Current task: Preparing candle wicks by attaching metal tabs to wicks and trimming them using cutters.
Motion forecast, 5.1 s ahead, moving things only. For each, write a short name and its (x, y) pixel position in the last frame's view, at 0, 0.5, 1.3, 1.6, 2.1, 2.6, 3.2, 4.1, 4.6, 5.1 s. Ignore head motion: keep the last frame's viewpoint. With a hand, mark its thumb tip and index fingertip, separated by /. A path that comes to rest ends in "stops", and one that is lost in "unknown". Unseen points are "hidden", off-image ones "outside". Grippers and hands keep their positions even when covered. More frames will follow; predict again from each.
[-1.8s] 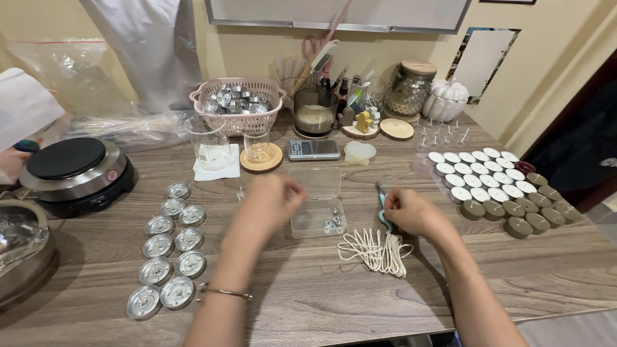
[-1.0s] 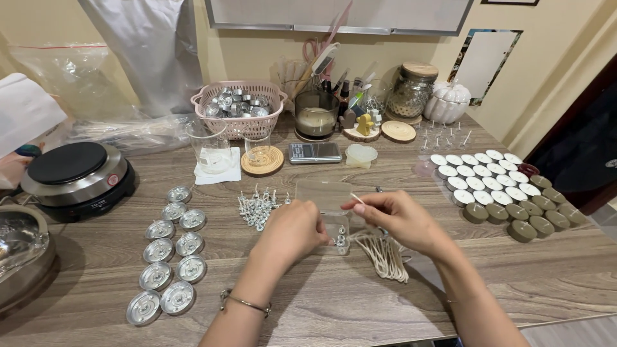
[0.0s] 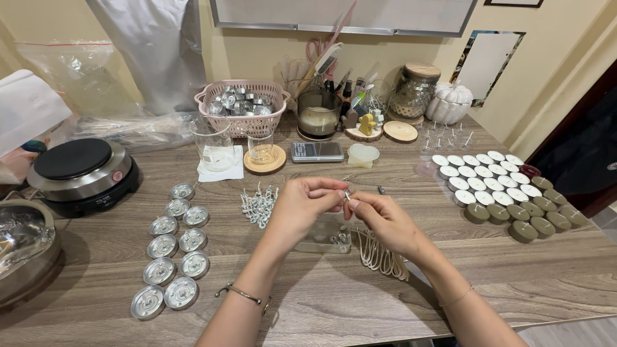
light blue scissors: (382, 191) (382, 191) (382, 191) (382, 191) (382, 191) (382, 191) (382, 191) (385, 198) (357, 208) (365, 209)
small metal wick tab: (345, 196) (347, 193) (352, 199) (351, 198) (352, 198) (354, 197) (352, 193) (342, 181) (338, 172) (337, 173)
left hand: (340, 192)/(346, 187) (343, 196)/(349, 187) (347, 200)/(352, 190) (346, 202)/(350, 192) (351, 202)/(355, 192) (351, 201)/(353, 192) (350, 198)/(348, 189) (336, 185)/(337, 184) (330, 176)/(332, 171) (332, 178)/(333, 173)
right hand: (351, 203)/(350, 221) (360, 197)/(359, 217) (357, 199)/(359, 219) (355, 202)/(353, 214) (355, 200)/(347, 203) (356, 198)/(349, 202) (359, 197)/(355, 194) (386, 207)/(387, 206) (355, 223)/(338, 211) (358, 217)/(336, 209)

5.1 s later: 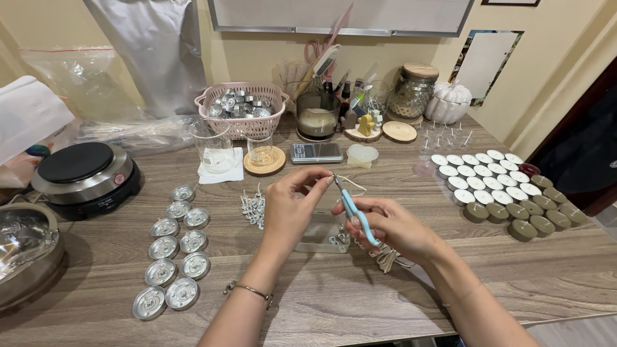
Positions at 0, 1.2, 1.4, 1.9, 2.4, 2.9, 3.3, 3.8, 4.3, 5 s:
light blue scissors: (355, 211) (391, 203) (390, 205) (377, 193) stops
bundle of white wick string: (387, 257) (385, 247) (385, 247) (385, 247) (378, 256) (380, 252) (379, 251) (376, 255) (377, 250) (370, 247)
clear plastic hinged box: (324, 232) (324, 232) (350, 223) (325, 229) stops
left hand: (329, 180)/(330, 175) (323, 214)/(314, 211) (348, 229)/(342, 226) (319, 227)/(308, 226) (342, 235)/(334, 230) (334, 208)/(335, 207) (324, 183)/(330, 183) (320, 180)/(327, 178) (321, 178)/(330, 176) (325, 179)/(335, 175)
right hand: (355, 219)/(334, 211) (395, 214)/(401, 196) (394, 218)/(399, 204) (376, 200)/(378, 188) (350, 222)/(354, 214) (351, 220)/(356, 218) (358, 216)/(358, 218) (352, 221)/(355, 221) (360, 208)/(360, 207) (355, 193)/(354, 186)

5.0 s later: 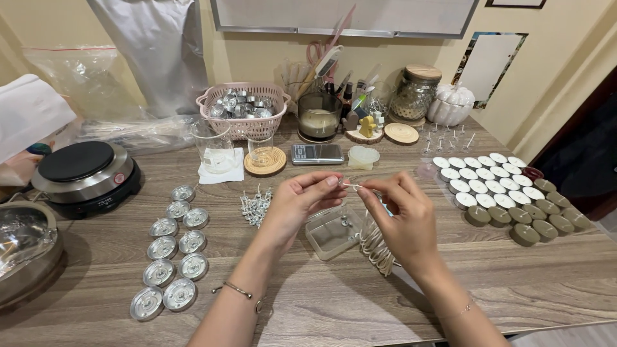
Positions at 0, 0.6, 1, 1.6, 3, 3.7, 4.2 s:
light blue scissors: (388, 195) (388, 195) (388, 195) (388, 195) (386, 193) (352, 214) (360, 213)
small metal wick tab: (342, 182) (347, 185) (352, 192) (354, 191) (342, 182) (341, 179) (338, 177)
left hand: (332, 180)/(342, 176) (340, 185)/(348, 181) (348, 193)/(355, 182) (352, 198)/(357, 186) (338, 188)/(341, 184) (337, 183)/(339, 177) (334, 181)/(338, 176)
right hand: (362, 194)/(362, 187) (357, 195)/(357, 188) (360, 195)/(359, 189) (361, 199)/(359, 194) (391, 212)/(394, 207) (357, 225)/(341, 216) (356, 225)/(343, 216)

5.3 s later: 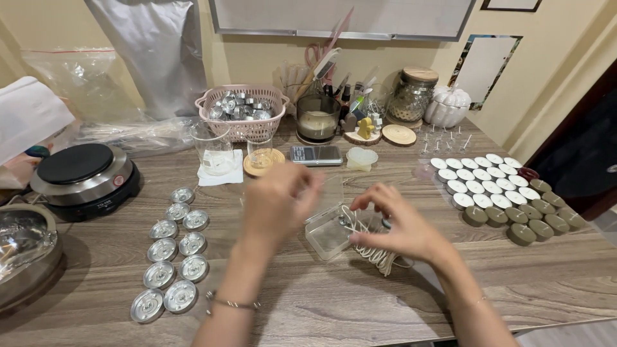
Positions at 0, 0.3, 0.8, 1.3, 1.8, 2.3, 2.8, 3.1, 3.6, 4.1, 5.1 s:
light blue scissors: (385, 222) (385, 222) (385, 222) (385, 222) (385, 222) (385, 222) (385, 222) (385, 222) hidden hidden (389, 209)
left hand: (315, 172)/(304, 180) (331, 219)/(329, 224) (334, 217)/(329, 222) (343, 209)/(342, 208) (349, 196)/(349, 191) (345, 192)/(354, 188) (347, 195)/(353, 189) (349, 196)/(356, 189) (352, 195)/(356, 186) (356, 198)/(361, 186) (340, 196)/(338, 191)
right hand: (356, 234)/(354, 213) (368, 209)/(365, 209) (389, 184)/(381, 178) (376, 193)/(367, 189) (361, 203)/(357, 199) (364, 199)/(364, 196) (360, 199)/(363, 196) (361, 199)/(361, 197) (363, 198)/(361, 196) (364, 198)/(359, 194) (393, 215)/(395, 207)

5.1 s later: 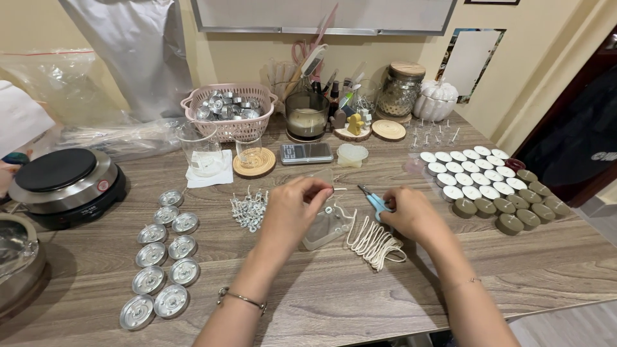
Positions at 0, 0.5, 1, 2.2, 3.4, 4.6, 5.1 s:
light blue scissors: (378, 204) (380, 187) (346, 214) (382, 190) hidden (377, 204) (377, 204)
bundle of white wick string: (376, 243) (376, 243) (376, 243) (376, 243) (370, 238) (356, 248) (359, 249)
small metal wick tab: (333, 189) (329, 184) (328, 180) (266, 197) hidden hidden hidden
left hand: (330, 193)/(328, 188) (325, 189)/(324, 186) (325, 184)/(324, 181) (262, 197)/(263, 195) (322, 208)/(324, 211) (330, 198)/(332, 197) (335, 193)/(343, 188)
right hand: (384, 210)/(386, 202) (382, 198)/(378, 180) (346, 225)/(331, 220) (383, 204)/(388, 189) (346, 211)/(342, 201) (346, 203)/(345, 201) (347, 200)/(353, 198)

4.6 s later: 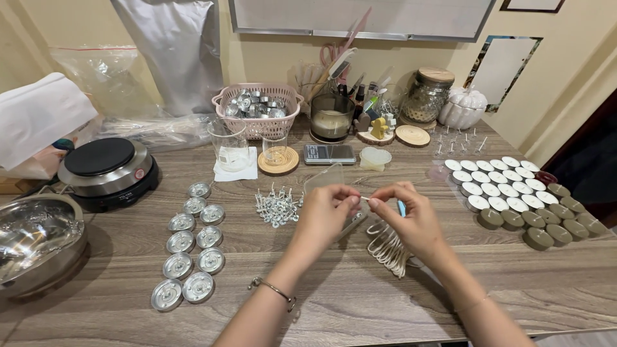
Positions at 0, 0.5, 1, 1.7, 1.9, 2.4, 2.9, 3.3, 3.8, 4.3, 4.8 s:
bundle of white wick string: (389, 250) (392, 251) (391, 251) (394, 248) (393, 248) (396, 248) (390, 252) (393, 251) (395, 250) (400, 245) (395, 244)
small metal wick tab: (359, 199) (364, 197) (367, 198) (371, 198) (371, 196) (372, 198) (371, 198) (371, 195) (368, 199) (360, 196) (358, 189)
left hand: (354, 200)/(356, 200) (360, 196)/(367, 192) (360, 195)/(368, 190) (368, 203)/(371, 195) (367, 199)/(371, 191) (368, 200)/(373, 192) (366, 198)/(369, 190) (368, 199)/(370, 193) (367, 205)/(365, 200) (360, 199)/(356, 195) (355, 193)/(354, 191)
right hand: (370, 207)/(369, 204) (371, 204)/(378, 202) (374, 203)/(381, 206) (377, 202)/(374, 201) (375, 201)/(371, 200) (376, 200)/(368, 199) (375, 200)/(366, 197) (377, 200)/(372, 196) (374, 204)/(371, 199) (423, 190)/(421, 188) (405, 220)/(414, 209)

